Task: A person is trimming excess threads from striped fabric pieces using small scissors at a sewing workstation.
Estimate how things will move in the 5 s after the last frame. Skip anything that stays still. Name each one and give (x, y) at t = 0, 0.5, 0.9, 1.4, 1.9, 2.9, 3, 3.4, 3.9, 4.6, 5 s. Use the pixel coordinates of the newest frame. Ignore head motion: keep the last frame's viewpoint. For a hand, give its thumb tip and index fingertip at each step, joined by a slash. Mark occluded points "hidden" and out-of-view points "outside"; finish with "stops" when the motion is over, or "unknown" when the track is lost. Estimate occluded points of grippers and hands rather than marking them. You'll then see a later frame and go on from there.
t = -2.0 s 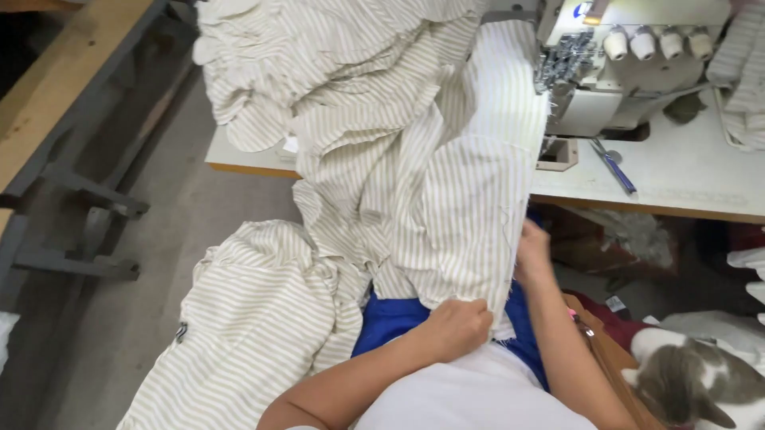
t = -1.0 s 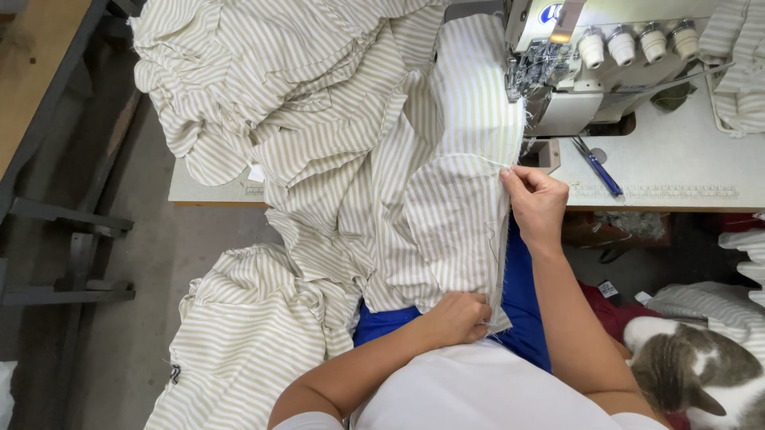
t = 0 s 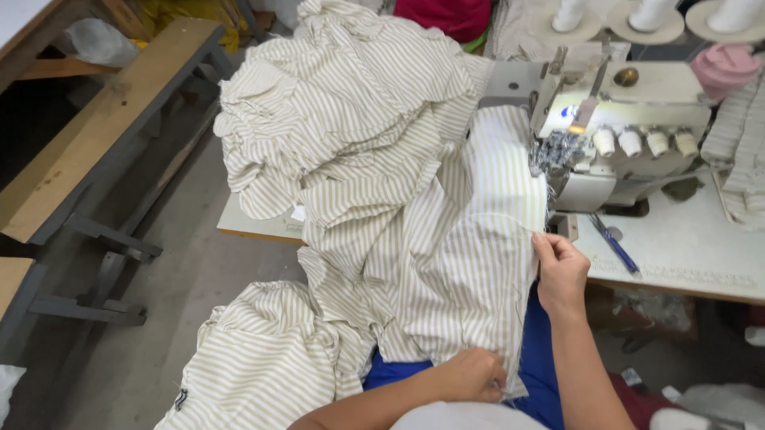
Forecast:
beige and white striped shirt: (454, 251) (459, 252) (459, 252) (473, 250) (478, 236) (470, 228) (470, 228) (472, 226) (475, 237) (465, 225) (459, 232)
left hand: (496, 392)/(501, 389) (501, 394)/(498, 390) (499, 393)/(500, 390) (523, 206)/(528, 191) (509, 160)/(519, 151) (535, 198)/(544, 179) (536, 198)/(545, 179) (530, 186)/(528, 172) (480, 211)/(460, 184) (445, 163)/(448, 155) (434, 194)/(434, 178)
right hand: (538, 237)/(532, 240) (535, 235)/(535, 242) (534, 236)/(536, 245) (536, 246)/(534, 250) (534, 219)/(531, 223) (539, 204)/(535, 209) (541, 203)/(536, 209) (543, 195)/(539, 208) (537, 212)/(539, 209) (534, 225)/(529, 220) (534, 233)/(541, 228)

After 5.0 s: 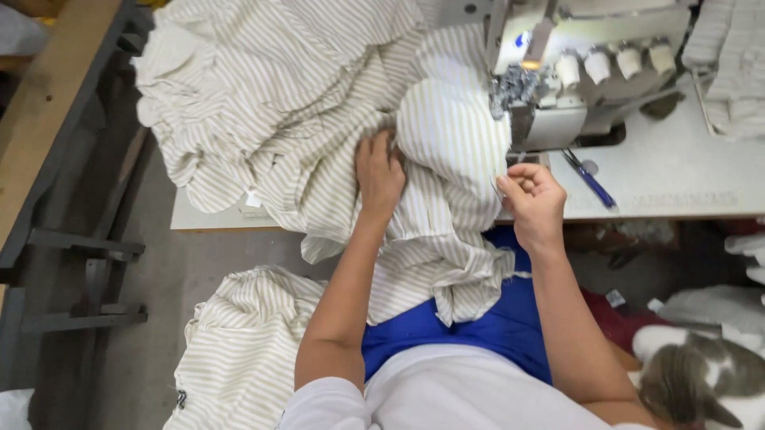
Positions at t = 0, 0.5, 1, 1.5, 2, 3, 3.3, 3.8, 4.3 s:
left hand: (393, 147)/(389, 129) (426, 144)/(416, 141) (404, 145)/(403, 159) (398, 139)/(400, 151) (399, 140)/(399, 151) (452, 182)/(454, 147) (449, 174)/(450, 138) (399, 212)/(396, 183) (374, 219)/(370, 195)
right hand: (504, 174)/(512, 167) (503, 171)/(510, 165) (496, 170)/(501, 165) (494, 163)/(502, 154) (500, 163)/(502, 163) (522, 158)/(520, 155) (515, 165)/(510, 161) (509, 168)/(509, 167) (511, 169)/(508, 173)

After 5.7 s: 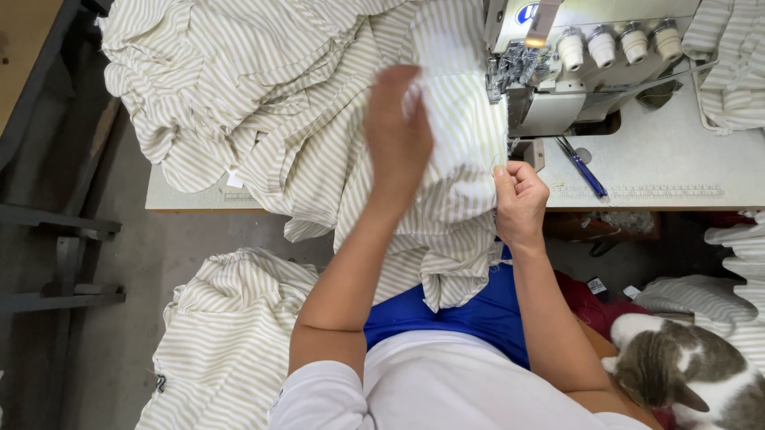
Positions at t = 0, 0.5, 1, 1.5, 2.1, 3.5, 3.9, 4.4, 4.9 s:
beige and white striped shirt: (428, 173) (421, 167) (421, 162) (418, 160) (423, 151) (414, 158) (414, 157) (410, 158) (413, 152)
left hand: (420, 104)/(429, 79) (485, 147)/(500, 128) (485, 134)/(489, 129) (483, 126)/(489, 125) (483, 110)/(483, 110) (388, 123)/(381, 118) (419, 126)/(384, 103) (490, 145)/(496, 129) (443, 137)/(447, 125)
right hand: (498, 168)/(493, 172) (502, 169)/(495, 170) (503, 146)/(500, 145) (502, 138)/(497, 141) (505, 128)/(498, 137) (481, 162)/(496, 157) (491, 151)/(490, 160) stops

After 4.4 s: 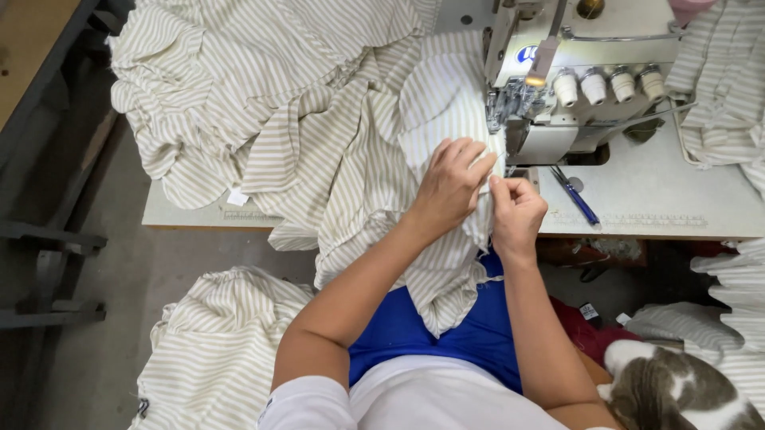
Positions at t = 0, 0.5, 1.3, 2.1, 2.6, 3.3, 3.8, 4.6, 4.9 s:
left hand: (490, 172)/(496, 157) (447, 163)/(451, 152) (464, 225)/(449, 209) (450, 207)/(451, 201) (476, 220)/(472, 220) (472, 217)/(461, 215) (470, 214)/(470, 213) stops
right hand: (495, 175)/(494, 185) (495, 179)/(489, 187) (482, 218)/(478, 214) (474, 220)/(480, 225) (478, 222)/(476, 227) (477, 226)/(477, 224) (478, 219)/(477, 217) stops

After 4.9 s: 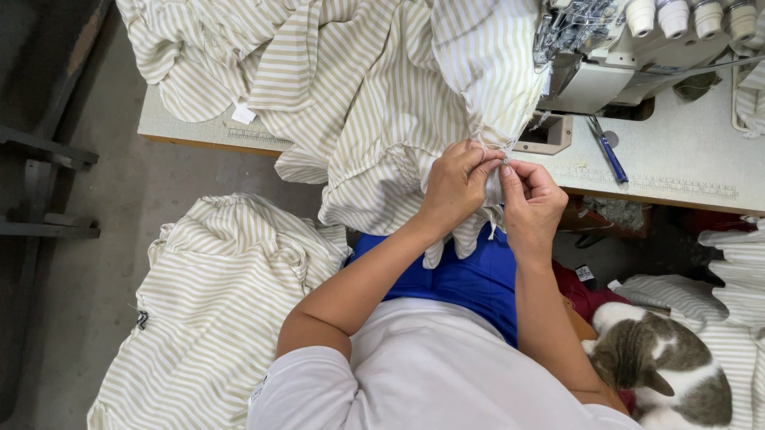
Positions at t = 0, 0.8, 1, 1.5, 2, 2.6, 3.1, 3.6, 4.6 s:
left hand: (499, 158)/(501, 160) (506, 198)/(505, 169) (513, 190)/(503, 170) (502, 170)/(495, 176) (506, 168)/(498, 181) (512, 167)/(506, 175) (510, 165)/(506, 173) (515, 168)/(511, 176) (508, 173)/(510, 178)
right hand: (507, 164)/(505, 163) (511, 164)/(507, 161) (512, 165)/(508, 161) (511, 165)/(505, 160) (478, 153)/(478, 151) (523, 133)/(527, 126) (520, 135)/(518, 141) (532, 123)/(534, 122) (518, 140)/(515, 148)

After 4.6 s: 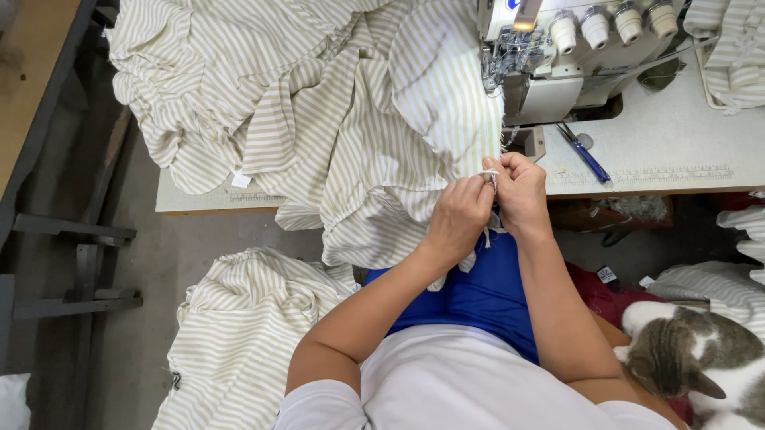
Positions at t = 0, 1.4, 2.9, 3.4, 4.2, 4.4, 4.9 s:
beige and white striped shirt: (406, 143) (425, 133) (423, 139) (422, 137) (417, 135) (411, 140) (406, 144)
left hand: (482, 190)/(484, 195) (452, 109)/(456, 98) (446, 132)/(444, 127) (452, 123)/(464, 112) (488, 137)/(496, 123) (478, 136)/(491, 119) (473, 134)/(484, 127)
right hand: (489, 157)/(488, 165) (500, 134)/(501, 100) (495, 140)/(497, 94) (497, 145)/(500, 100) (502, 134)/(496, 129) (503, 137)/(498, 137) (507, 120)/(502, 124)

